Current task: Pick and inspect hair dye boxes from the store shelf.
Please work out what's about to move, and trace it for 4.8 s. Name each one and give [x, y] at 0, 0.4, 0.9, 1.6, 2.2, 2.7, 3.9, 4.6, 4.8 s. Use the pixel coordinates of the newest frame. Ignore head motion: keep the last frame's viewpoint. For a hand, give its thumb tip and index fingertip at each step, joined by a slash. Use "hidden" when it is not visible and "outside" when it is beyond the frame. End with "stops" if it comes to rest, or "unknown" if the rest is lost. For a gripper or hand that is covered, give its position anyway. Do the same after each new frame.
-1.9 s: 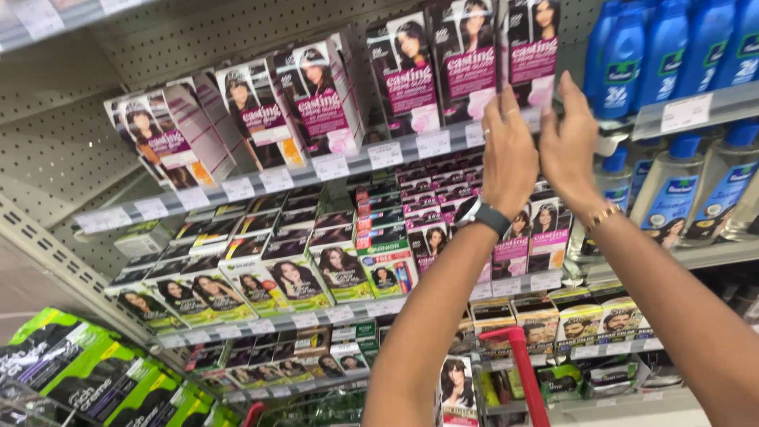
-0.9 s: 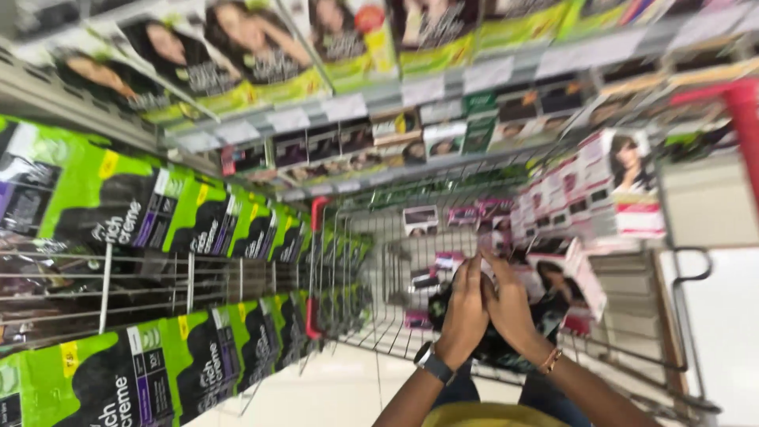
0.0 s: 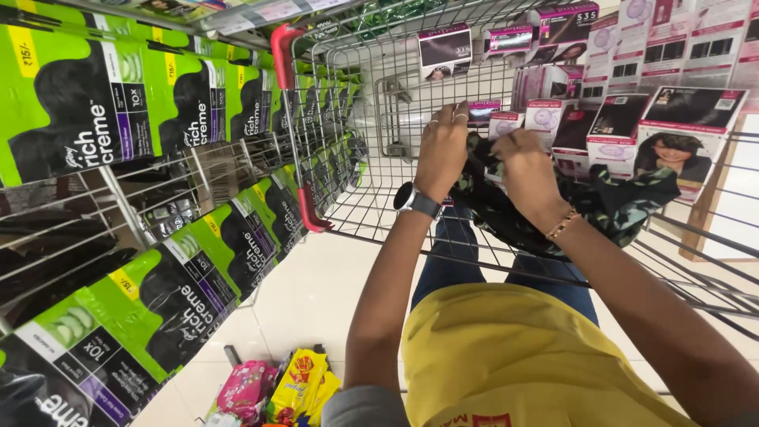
black floral cloth: [557, 211] [557, 205] [556, 208] [551, 215] [578, 240] [584, 222] [656, 276] stops
pink Casting 200 hair dye box: [510, 40] [510, 40] [518, 42] [492, 207] [564, 253] [620, 280] outside hidden hidden
left hand: [454, 133]/[463, 103] [456, 120]/[466, 86] [501, 61]/[510, 37] [504, 209]/[495, 167] [563, 266]/[570, 213] [593, 290]/[606, 229] [728, 233]/[756, 149] unknown
right hand: [510, 166]/[496, 147] [506, 152]/[505, 139] [536, 185]/[542, 167] [515, 193]/[501, 173] [599, 216]/[603, 176] [645, 150]/[624, 136] [725, 186]/outside outside unknown

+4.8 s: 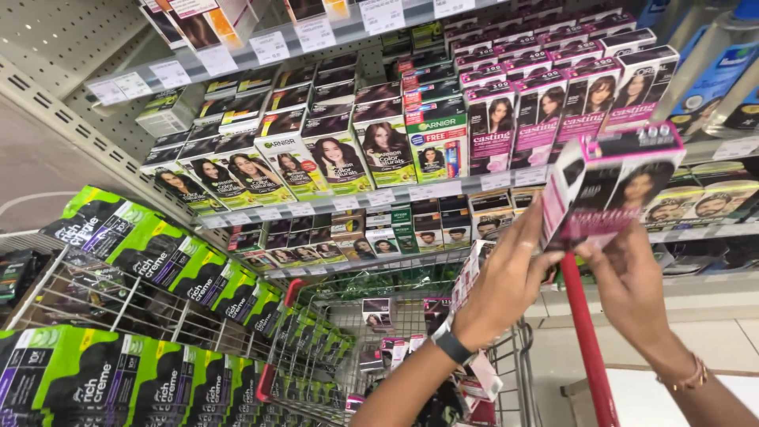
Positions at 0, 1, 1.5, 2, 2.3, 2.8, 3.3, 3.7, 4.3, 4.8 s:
pink Casting 200 hair dye box: [611, 190] outside outside outside outside outside outside hidden hidden hidden
left hand: [556, 254]/[533, 194] outside outside outside outside outside outside [495, 175]/[492, 134] [346, 322]/[339, 293] [374, 384]/[376, 353]
right hand: [583, 248]/[594, 224] outside outside outside outside outside outside [512, 159]/[511, 132] [357, 319]/[352, 290] [384, 382]/[383, 352]

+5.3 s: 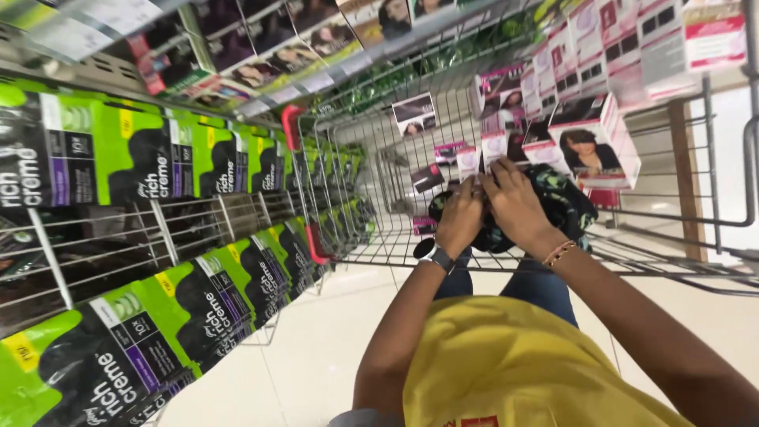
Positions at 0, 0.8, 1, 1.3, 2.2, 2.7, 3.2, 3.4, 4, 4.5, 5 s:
black floral cloth: [528, 208] [453, 186] [461, 202] [461, 203] [476, 185] [470, 199] [501, 226] [515, 219] [488, 236] hidden hidden
pink Casting 200 hair dye box: [449, 154] [449, 154] [449, 154] [449, 154] [423, 137] [429, 188] [474, 163] [469, 161] [541, 102] hidden hidden
left hand: [476, 203]/[476, 178] [465, 184]/[461, 191] [455, 181]/[445, 182] [452, 194]/[454, 192] [425, 153]/[413, 131] [435, 202]/[429, 173] [478, 189]/[450, 138] [490, 200]/[451, 150] [537, 166]/[484, 78] unknown
right hand: [494, 201]/[482, 174] [463, 221]/[467, 168] [457, 218]/[467, 182] [455, 221]/[464, 182] [510, 195]/[500, 176] [471, 174]/[473, 152] [521, 187]/[513, 172] [518, 192]/[516, 167] [536, 175]/[564, 105] unknown

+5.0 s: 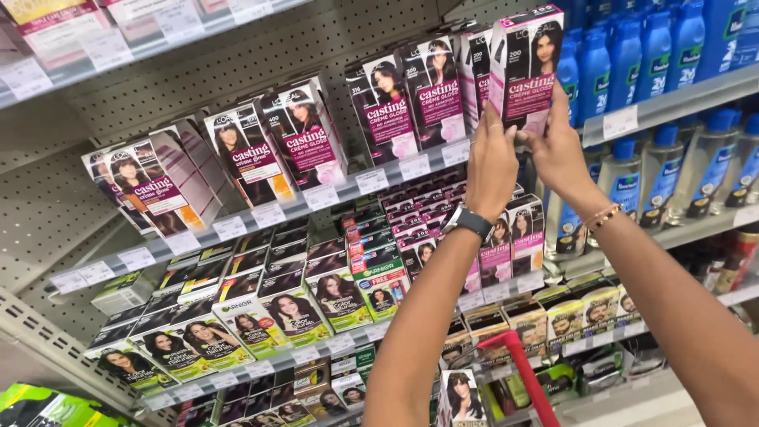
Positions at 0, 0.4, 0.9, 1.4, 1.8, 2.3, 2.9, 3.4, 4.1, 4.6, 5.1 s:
pink Casting 200 hair dye box: [528, 71] [503, 74] [501, 71] [501, 66] [497, 71] [499, 66] [494, 65] [493, 68] [496, 71] stops
left hand: [510, 129]/[485, 99] [500, 125]/[475, 101] [492, 123]/[477, 96] [493, 127]/[473, 87] [490, 128]/[469, 93] [492, 123]/[470, 100] [488, 113]/[477, 108] [488, 112]/[473, 107] [491, 114]/[478, 116] [486, 112]/[469, 99] [489, 115]/[473, 104]
right hand: [526, 132]/[550, 74] [519, 125]/[534, 67] [515, 119]/[529, 63] [511, 115]/[526, 66] [508, 118]/[524, 65] [512, 114]/[526, 61] [506, 111]/[521, 60] [504, 111]/[518, 60] [503, 110]/[517, 62] [508, 109]/[520, 62] [509, 112]/[519, 65]

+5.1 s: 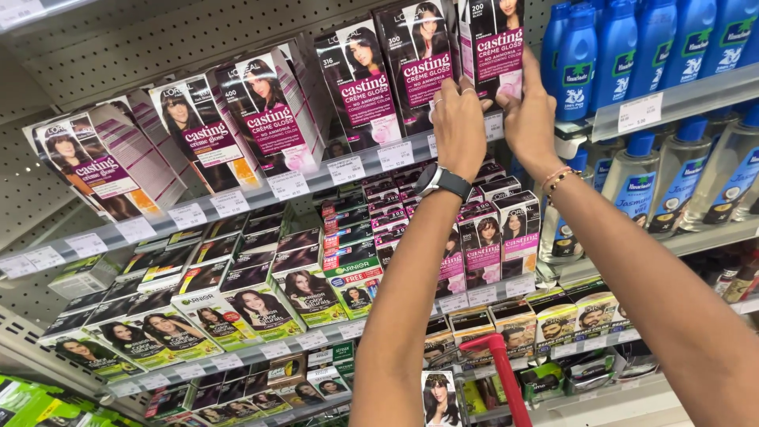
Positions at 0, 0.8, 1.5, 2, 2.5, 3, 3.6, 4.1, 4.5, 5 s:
pink Casting 200 hair dye box: [496, 50] [494, 45] [482, 63] hidden hidden hidden hidden hidden hidden hidden
left hand: [483, 99]/[466, 84] [494, 89]/[462, 40] [474, 166]/[455, 122] [428, 379]/[420, 335] outside outside outside outside outside outside
right hand: [507, 95]/[522, 39] [494, 80]/[536, 21] [483, 161]/[487, 119] [438, 372]/[427, 336] outside outside outside outside outside outside

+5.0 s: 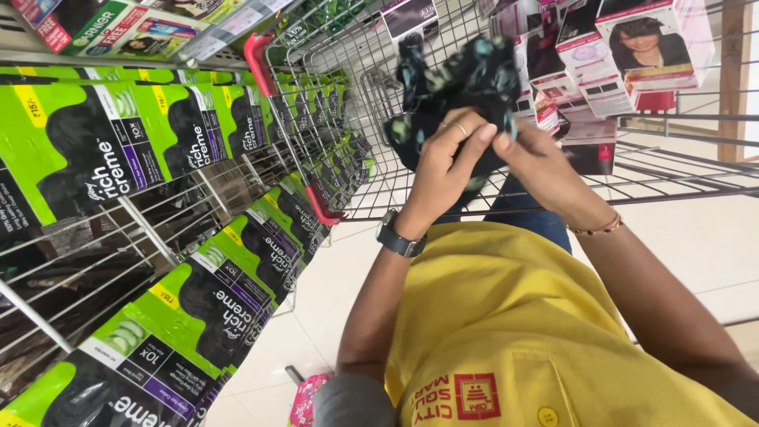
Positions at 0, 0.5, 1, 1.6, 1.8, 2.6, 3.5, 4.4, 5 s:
black floral cloth: [457, 101] [533, 109] [531, 134] [507, 133] [462, 107] [487, 180] [557, 115] [568, 165] [461, 194]
pink and white Casting hair dye box: hidden [449, 157] [441, 148] [434, 139] [437, 156] [450, 118] [494, 107] [500, 118] [521, 142]
left hand: [485, 130]/[486, 128] [452, 182]/[444, 158] [432, 156]/[429, 143] [433, 159]/[419, 143] [445, 167]/[431, 139] [409, 139]/[398, 86] [435, 141]/[472, 118] [452, 153]/[490, 127] [481, 186]/[503, 140]
right hand: [503, 134]/[488, 127] [551, 128]/[560, 107] [592, 117]/[597, 111] [565, 117]/[567, 114] [457, 180]/[449, 158] [477, 191]/[497, 126] [573, 74]/[551, 37] [547, 168]/[568, 154] [571, 208]/[582, 142]

